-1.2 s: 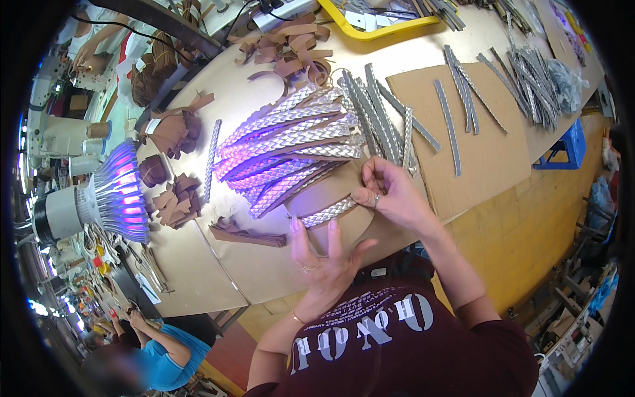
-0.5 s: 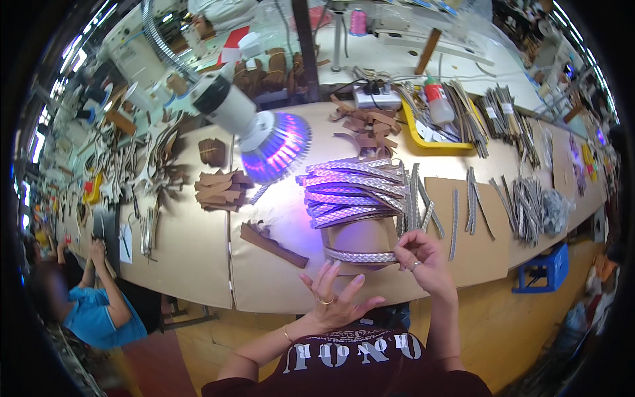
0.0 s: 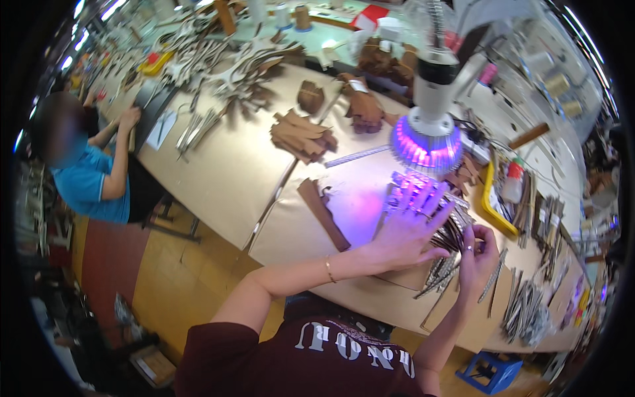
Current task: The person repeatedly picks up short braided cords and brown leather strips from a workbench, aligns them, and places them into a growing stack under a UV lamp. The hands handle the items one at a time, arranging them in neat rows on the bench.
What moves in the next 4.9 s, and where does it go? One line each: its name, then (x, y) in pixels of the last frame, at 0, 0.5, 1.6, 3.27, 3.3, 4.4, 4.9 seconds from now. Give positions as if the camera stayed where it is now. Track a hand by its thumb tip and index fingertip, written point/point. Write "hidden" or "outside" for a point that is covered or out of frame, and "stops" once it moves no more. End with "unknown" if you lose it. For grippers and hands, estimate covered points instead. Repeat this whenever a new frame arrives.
left hand: (448, 256)/(453, 199) (314, 185)/(305, 175) (328, 235)/(330, 219) (429, 300)/(436, 293) (430, 297)/(438, 291) (426, 283)/(433, 276) (361, 216)/(363, 229)
right hand: (468, 229)/(469, 232) (435, 259)/(439, 256) (343, 237)/(349, 225) (439, 298)/(440, 297) (442, 295)/(446, 293) (437, 291)/(435, 286) (443, 324)/(437, 327)

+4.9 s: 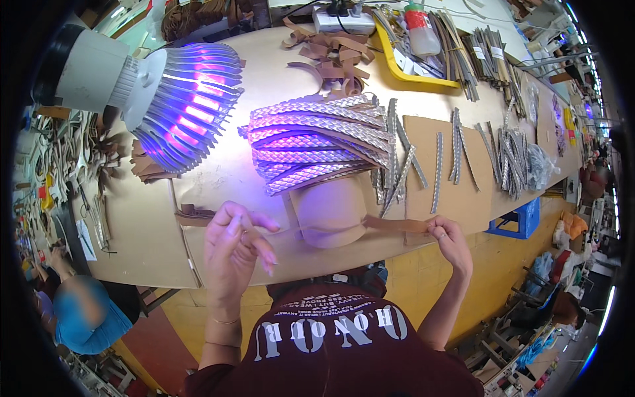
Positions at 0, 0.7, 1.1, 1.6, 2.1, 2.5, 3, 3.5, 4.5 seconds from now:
brown leather strip: (366, 238) (344, 265) (342, 210) (330, 200) stops
brown leather strip: (399, 225) (403, 217) (399, 213) (396, 210) (409, 217) (393, 251) (386, 264) (376, 303) (358, 221)
brown leather strip: hidden hidden hidden hidden hidden hidden hidden (307, 262) (188, 251)
left hand: (228, 217)/(245, 226) (326, 285)/(326, 260) (298, 222)/(290, 209) (264, 220)/(257, 220) (369, 265)/(368, 248) (380, 255)/(385, 241) (373, 266)/(381, 261) (261, 253)/(272, 246) (302, 236)/(309, 234)
right hand: (429, 227)/(426, 232) (370, 274)/(359, 235) (380, 202)/(376, 207) (395, 208)/(403, 201) (407, 238)/(412, 231) (390, 266)/(392, 247) (390, 263)/(393, 257) (415, 324)/(418, 309) (425, 216)/(419, 206)

